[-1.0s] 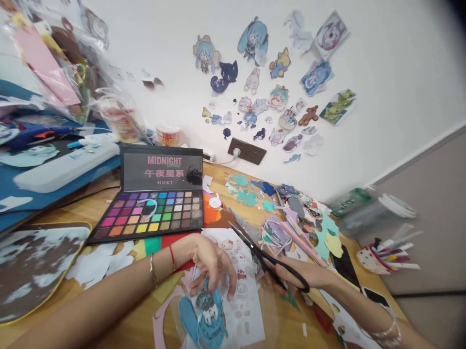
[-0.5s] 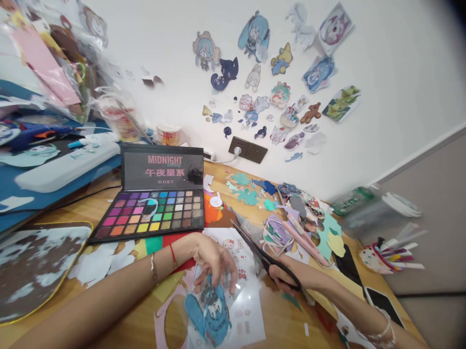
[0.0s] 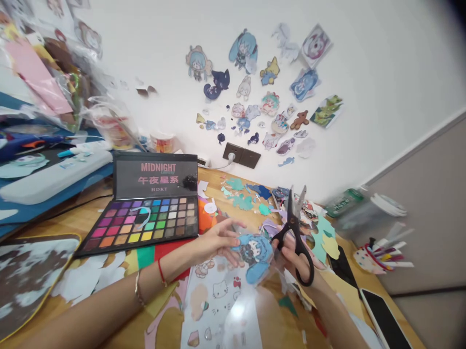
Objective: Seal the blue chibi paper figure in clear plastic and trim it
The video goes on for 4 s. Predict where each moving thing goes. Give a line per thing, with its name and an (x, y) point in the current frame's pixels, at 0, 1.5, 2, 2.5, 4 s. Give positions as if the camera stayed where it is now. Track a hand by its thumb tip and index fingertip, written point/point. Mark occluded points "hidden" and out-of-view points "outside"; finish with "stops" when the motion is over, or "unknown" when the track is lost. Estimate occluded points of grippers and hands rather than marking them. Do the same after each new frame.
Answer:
blue chibi paper figure: (254, 253) (256, 248) (237, 239) (228, 248) (224, 260)
black-handled scissors: hidden (294, 252) (321, 244) (272, 278) hidden
clear plastic sheet: (249, 281) (250, 285) (249, 253) (245, 246) (236, 266)
left hand: (242, 245)/(245, 230) (248, 243)/(246, 248) (239, 228)/(231, 232) (229, 231)/(216, 235) (224, 243)/(215, 245)

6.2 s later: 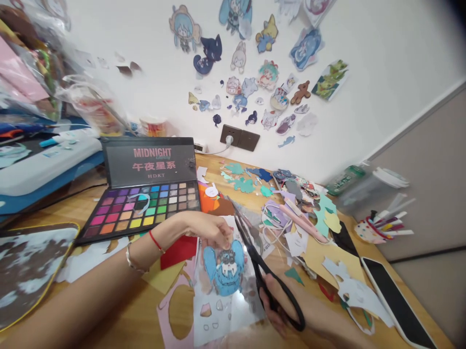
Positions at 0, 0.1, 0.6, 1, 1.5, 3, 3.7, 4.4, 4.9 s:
blue chibi paper figure: (226, 269) (224, 261) (251, 230) (242, 227) (213, 241) stops
black-handled scissors: (258, 262) (271, 253) (293, 218) (343, 199) (328, 263) (325, 218) (333, 225) stops
clear plastic sheet: (237, 271) (236, 266) (256, 244) (280, 234) (263, 234) (280, 243) (295, 223) (246, 179) (236, 187)
left hand: (229, 253)/(224, 250) (228, 246)/(224, 246) (249, 218)/(249, 225) (242, 223)/(240, 221) (248, 225)/(245, 224) (275, 278)/(280, 249) (294, 227)/(280, 218) (223, 164)/(250, 157) unknown
right hand: (263, 274)/(266, 312) (276, 264)/(267, 297) (271, 235)/(282, 236) (302, 215)/(315, 221) (287, 255)/(295, 268) (328, 227)/(331, 227) (328, 233)/(314, 226) (249, 183)/(252, 159) (238, 210)/(247, 164)

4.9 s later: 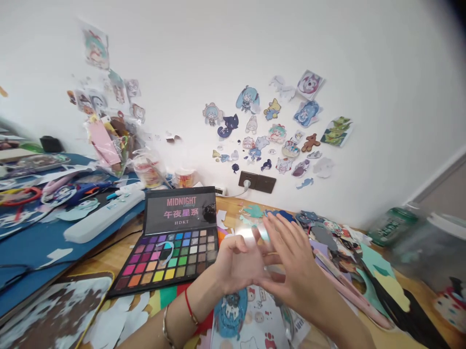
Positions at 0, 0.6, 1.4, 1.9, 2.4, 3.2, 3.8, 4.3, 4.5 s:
clear plastic sheet: (253, 244) (257, 258) (258, 252) (247, 250) (252, 250) (251, 252) (262, 269) hidden hidden
pink hair straightener: (349, 291) (349, 291) (349, 291) (349, 291) (349, 291) (351, 286) (330, 275) (346, 259) (352, 258)
right hand: (257, 271)/(262, 221) (253, 297)/(267, 222) (261, 252)/(267, 217) (237, 325)/(218, 281) (239, 290)/(231, 245) (332, 252)/(324, 259) (351, 295)/(349, 288) (355, 285)/(353, 274) (360, 284)/(358, 271)

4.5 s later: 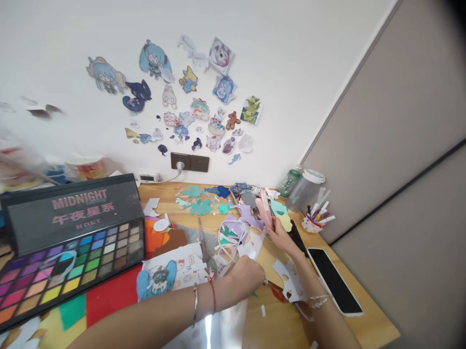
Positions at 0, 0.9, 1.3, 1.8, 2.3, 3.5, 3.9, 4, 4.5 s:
pink hair straightener: (264, 209) (266, 214) (253, 224) stops
white power plug with cord: hidden (278, 177) (272, 175) (263, 172) (291, 145) hidden hidden hidden (176, 163)
left hand: (259, 280)/(258, 285) (269, 184)/(265, 188) (249, 185)/(256, 179) (233, 214)/(234, 211) (224, 188)/(227, 186) (112, 190)/(97, 199) (116, 190)/(100, 200) (119, 191)/(104, 200) (94, 188)/(70, 198)
right hand: (264, 225)/(265, 217) (267, 220)/(266, 218) (269, 183)/(262, 177) (264, 179)/(257, 176) (286, 155)/(280, 152) unknown

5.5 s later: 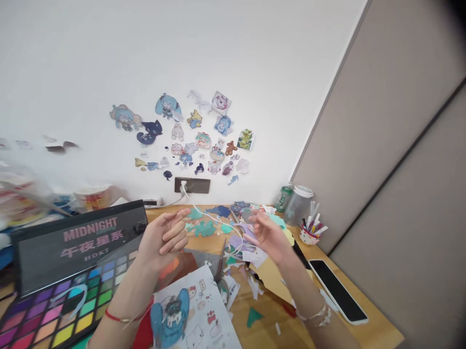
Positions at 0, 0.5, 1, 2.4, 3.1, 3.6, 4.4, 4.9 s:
clear plastic sheet: (183, 242) (180, 244) (189, 246) (200, 245) (201, 239) (186, 237) (196, 246) (152, 244)
left hand: (179, 217)/(189, 212) (179, 217)/(179, 216) (183, 212)/(183, 221) (192, 223)/(198, 223) (190, 222)/(187, 229) (178, 215)/(182, 221) (196, 216)/(197, 227) (147, 200)/(160, 208)

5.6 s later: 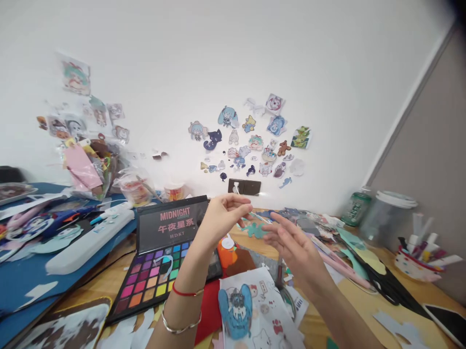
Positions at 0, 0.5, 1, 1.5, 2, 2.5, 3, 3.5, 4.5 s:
blue chibi paper figure: (237, 310) (237, 310) (237, 310) (237, 310) (234, 311) (324, 337) outside outside outside
clear plastic sheet: (253, 233) (246, 251) (255, 348) outside (201, 335) (246, 326) outside (296, 347) outside
left hand: (256, 204)/(252, 203) (232, 196)/(235, 201) (219, 266)/(216, 294) (243, 329)/(237, 324) (190, 330)/(189, 333) (241, 331)/(241, 337) (262, 330)/(259, 317) (274, 330)/(258, 293) (240, 323)/(243, 333)
right hand: (278, 227)/(270, 215) (299, 281)/(288, 274) outside (273, 347)/(269, 348) (245, 338)/(219, 278) outside/(299, 291) outside/(308, 337) (315, 341)/(312, 302) outside

